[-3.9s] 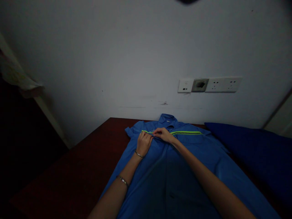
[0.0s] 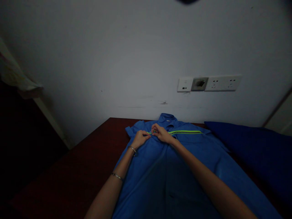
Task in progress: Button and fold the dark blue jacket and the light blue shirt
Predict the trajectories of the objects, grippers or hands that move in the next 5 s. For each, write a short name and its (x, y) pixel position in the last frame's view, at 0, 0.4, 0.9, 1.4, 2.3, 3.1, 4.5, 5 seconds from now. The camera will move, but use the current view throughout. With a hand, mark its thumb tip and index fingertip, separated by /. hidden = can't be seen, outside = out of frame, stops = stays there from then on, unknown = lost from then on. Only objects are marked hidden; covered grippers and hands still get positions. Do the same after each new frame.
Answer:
left hand: (151, 136)/(152, 137) (150, 137)/(151, 137) (150, 137)/(152, 137) (151, 136)/(152, 136) (151, 136)/(151, 136) (151, 137)/(151, 137) (150, 137)/(151, 138) (144, 135)/(146, 134)
right hand: (153, 134)/(151, 130) (153, 133)/(152, 133) (153, 134)/(152, 135) (153, 134)/(152, 134) (152, 133)/(152, 134) (153, 135)/(152, 135) (154, 135)/(153, 136) (159, 128)/(158, 129)

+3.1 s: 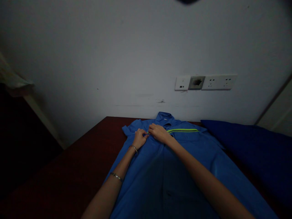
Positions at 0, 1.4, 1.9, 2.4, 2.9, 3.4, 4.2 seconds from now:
left hand: (148, 135)/(148, 136) (147, 136)/(148, 137) (142, 133)/(143, 132) (139, 135)/(140, 130) (155, 130)/(157, 127) (184, 139)/(187, 138) (182, 132)/(183, 132)
right hand: (150, 134)/(150, 134) (151, 133)/(150, 135) (156, 127)/(155, 127) (158, 134)/(156, 132) (192, 135)/(187, 132) (197, 136)/(191, 132) (197, 132)/(193, 129)

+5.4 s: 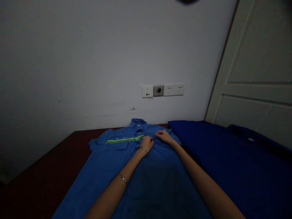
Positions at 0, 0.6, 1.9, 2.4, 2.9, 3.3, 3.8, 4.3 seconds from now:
left hand: (153, 140)/(154, 141) (152, 132)/(153, 131) (153, 133)/(154, 133) (153, 133)/(154, 134) (152, 131)/(152, 135) (151, 135)/(153, 135) stops

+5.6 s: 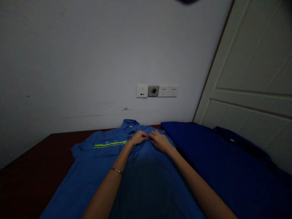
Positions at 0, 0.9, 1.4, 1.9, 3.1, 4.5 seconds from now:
light blue shirt with neon stripe: (126, 175) (127, 175) (127, 176) (128, 179) (128, 180) (127, 184)
left hand: (146, 139)/(148, 140) (147, 138)/(148, 139) (147, 139)/(149, 140) (146, 142)/(148, 141) (148, 143)/(145, 146) (128, 144)/(127, 138)
right hand: (152, 140)/(150, 138) (151, 139)/(150, 140) (150, 141)/(149, 142) (148, 145)/(147, 143) (149, 145)/(147, 142) (143, 152)/(144, 140)

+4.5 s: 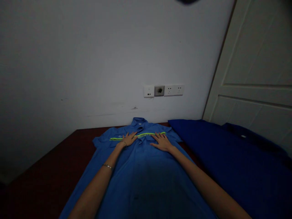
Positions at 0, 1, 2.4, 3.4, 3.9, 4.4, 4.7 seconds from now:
light blue shirt with neon stripe: (138, 170) (137, 183) (141, 176) (141, 173) stops
left hand: (137, 137)/(137, 133) (126, 171)/(129, 157) (137, 151)/(137, 150) (140, 148)/(141, 149) stops
right hand: (151, 145)/(151, 135) (140, 163)/(140, 159) (148, 146)/(146, 148) (144, 146)/(141, 146) (143, 144)/(142, 149) (143, 148)/(141, 148) (142, 147)/(141, 148)

